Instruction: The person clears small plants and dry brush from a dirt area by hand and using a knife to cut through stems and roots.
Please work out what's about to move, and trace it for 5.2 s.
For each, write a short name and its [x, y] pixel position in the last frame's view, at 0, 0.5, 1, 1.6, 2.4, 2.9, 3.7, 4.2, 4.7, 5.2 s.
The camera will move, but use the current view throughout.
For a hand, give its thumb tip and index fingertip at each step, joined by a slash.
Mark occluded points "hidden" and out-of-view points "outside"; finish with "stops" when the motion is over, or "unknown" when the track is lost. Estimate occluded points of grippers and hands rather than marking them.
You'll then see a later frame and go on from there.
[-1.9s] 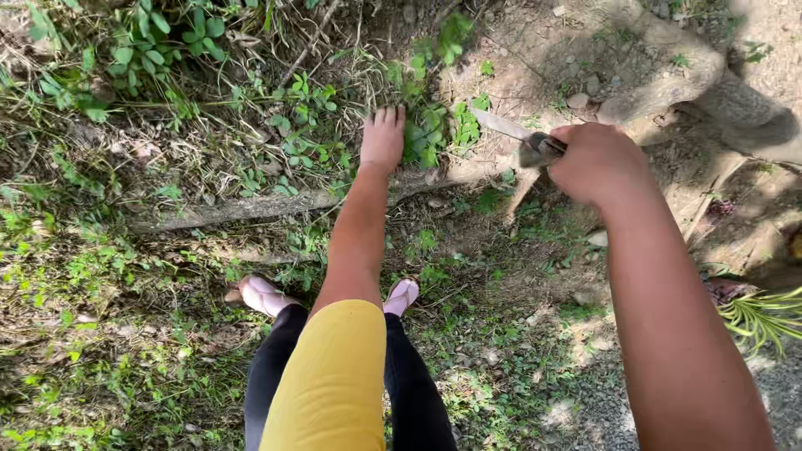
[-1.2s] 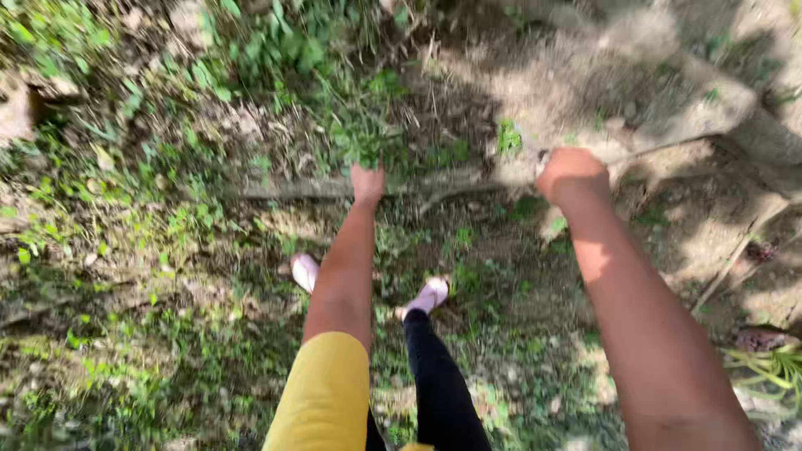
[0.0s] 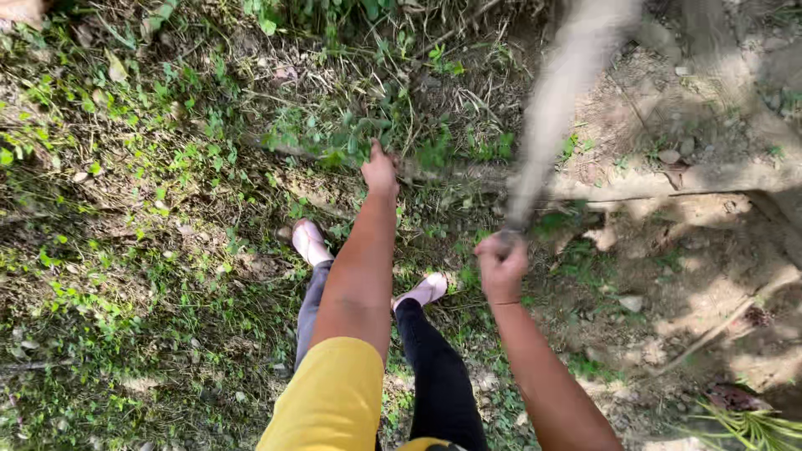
machete: [549, 119] [437, 213] [450, 169] outside outside outside outside outside outside outside
bunch of leafy weeds: [345, 135] [326, 132] [40, 177] [162, 66] [241, 73] [181, 106] [147, 215] hidden hidden hidden
tuft of thin grass: hidden hidden hidden hidden hidden hidden hidden hidden [226, 42] [208, 84]
left hand: [375, 134]/[384, 145] [366, 156]/[361, 149] [88, 164]/[102, 163] [216, 103]/[215, 104] [300, 71]/[303, 74] [232, 134]/[239, 136] [205, 186]/[207, 218] [267, 49]/[231, 62] [232, 38]/[241, 57] [205, 100]/[224, 117]
right hand: [498, 239]/[502, 239] [468, 273]/[473, 272] [473, 214]/[481, 213] outside [532, 40]/[548, 22] [282, 33]/[290, 33] outside outside outside outside

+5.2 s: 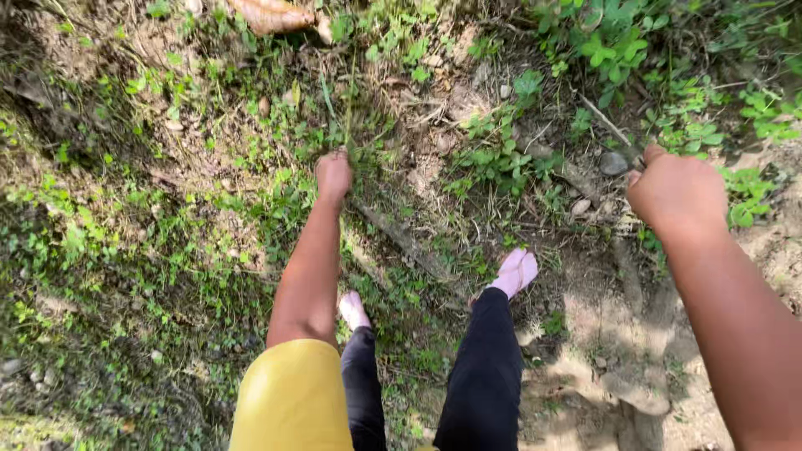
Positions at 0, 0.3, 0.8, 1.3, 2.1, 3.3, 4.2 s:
machete: [614, 132] [614, 123] [628, 129] [613, 125] [623, 128] [604, 194] [460, 88]
tuft of thin grass: [348, 135] [252, 194] hidden hidden hidden hidden hidden
clump of weeds and grass: [495, 160] [495, 160] [495, 160] [493, 161] [440, 150] [408, 67] [330, 139]
left hand: [340, 148]/[341, 162] [248, 201]/[253, 203] [468, 209]/[482, 190] [440, 191]/[430, 202] [397, 165]/[401, 154] [396, 112]/[392, 128] [316, 144]/[329, 150]
right hand: [633, 174]/[651, 162] [634, 178]/[652, 157] [649, 171]/[664, 146] [634, 173]/[649, 160] [637, 173]/[649, 156] [605, 246]/[616, 228] [452, 159]/[459, 153]

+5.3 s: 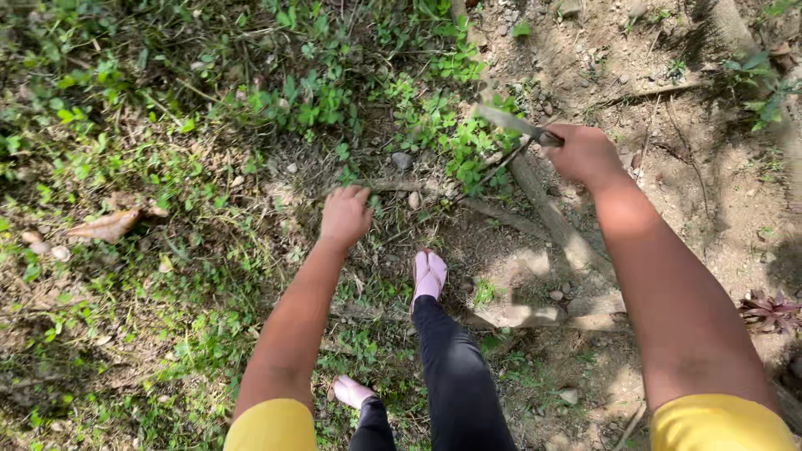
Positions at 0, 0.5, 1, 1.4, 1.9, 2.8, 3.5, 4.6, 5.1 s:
machete: [516, 125] [521, 83] [519, 86] [532, 126] [518, 179] [400, 171] [447, 57] [488, 77] [494, 80]
bundle of long-stemmed weeds: [457, 150] [457, 150] [454, 140] [334, 80] [448, 105] [297, 177] [222, 155] [386, 47] [290, 122]
left hand: [369, 212]/[366, 193] [451, 174]/[454, 158] [404, 158]/[397, 175] [316, 116]/[304, 114] [424, 172]/[417, 137] [323, 189]/[320, 184] [259, 167]/[264, 166] [333, 104]/[338, 90] [333, 93]/[322, 85]
right hand: [548, 154]/[547, 137] [557, 81]/[552, 72] [553, 82]/[552, 69] [563, 157]/[556, 133] [546, 224]/[554, 210] [446, 201]/[451, 196] [450, 174]/[452, 178] [543, 82]/[528, 79] [546, 88]/[530, 84]

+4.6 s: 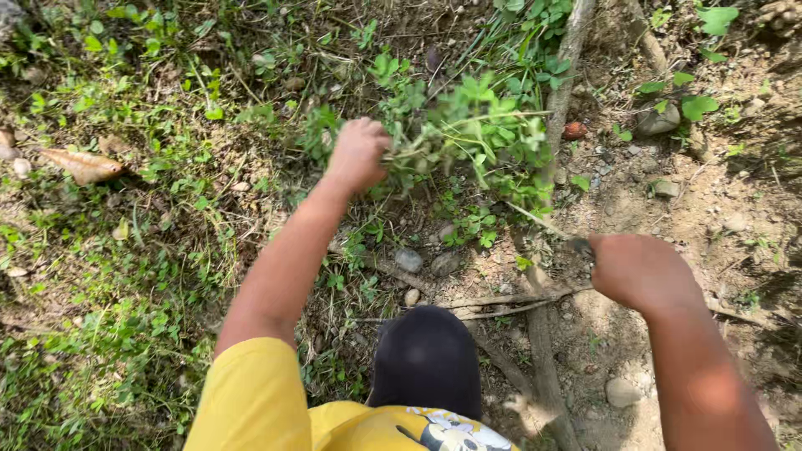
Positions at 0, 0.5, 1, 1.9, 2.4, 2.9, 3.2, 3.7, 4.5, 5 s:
machete: [551, 228] [557, 234] [547, 220] [567, 66] [459, 86] [380, 74] [358, 228] [389, 240] [421, 179] [419, 168]
bundle of long-stemmed weeds: [457, 135] [329, 151] [287, 132] [294, 180] [269, 222] [239, 287] [192, 265] [18, 345] [126, 326] [126, 326]
left hand: [374, 166]/[386, 154] [385, 143]/[378, 131] [299, 189]/[297, 191] [309, 219]/[308, 218] [292, 258]/[287, 255] [273, 310]/[271, 310] [232, 283]/[231, 284] [70, 339]/[93, 341] [345, 157]/[282, 127] [314, 130]/[321, 139]
right hand: [615, 270]/[596, 252] [614, 278]/[596, 259] [609, 260]/[593, 243] [522, 183]/[503, 171] [434, 205]/[436, 202] [382, 169]/[393, 160] [402, 271]/[417, 262] [427, 296]/[432, 281] [476, 203]/[464, 181] [472, 179]/[467, 174]

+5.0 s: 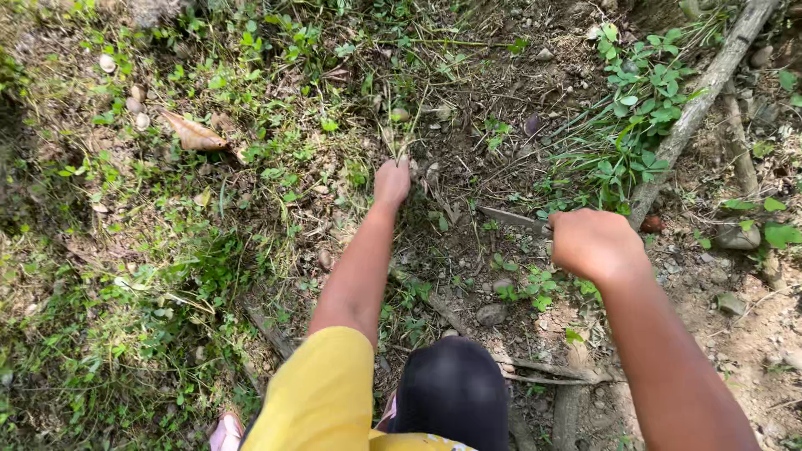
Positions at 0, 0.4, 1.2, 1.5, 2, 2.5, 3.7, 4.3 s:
machete: [516, 220] [504, 218] [525, 303] [586, 369] [626, 389] [645, 368] [614, 366] [662, 258]
handful of green leaves and grass: hidden hidden [586, 270] [586, 270] [586, 270] [586, 257] [500, 252] [623, 163]
left hand: [403, 158]/[404, 167] [180, 337]/[188, 345] [428, 216]/[447, 186] [370, 195]/[372, 211] [578, 276]/[590, 222] [574, 273]/[576, 258] [504, 265]/[501, 270] [582, 186]/[600, 144]
right hand: [569, 245]/[561, 239] [561, 256]/[556, 248] [549, 372]/[559, 339] outside/[632, 420] outside/[660, 429] [685, 419]/[679, 394] [640, 434]/[646, 400] [698, 299]/[679, 290]

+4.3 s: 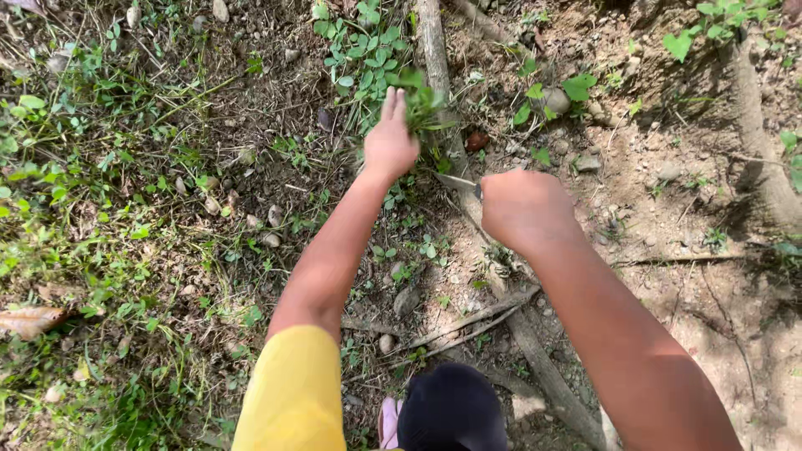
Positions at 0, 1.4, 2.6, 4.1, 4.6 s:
machete: [461, 184] [469, 169] [480, 160] [477, 167] [474, 163]
handful of green leaves and grass: [417, 103] [374, 40] [402, 21] [378, 192] [397, 55]
left hand: [404, 141]/[394, 96] [359, 65]/[357, 66] [410, 66]/[401, 54] [390, 220]/[380, 214] [400, 72]/[396, 73]
right hand: [504, 205]/[495, 202] [508, 183]/[501, 187] [527, 172]/[508, 171] [525, 182]/[510, 178] [520, 175]/[504, 169]

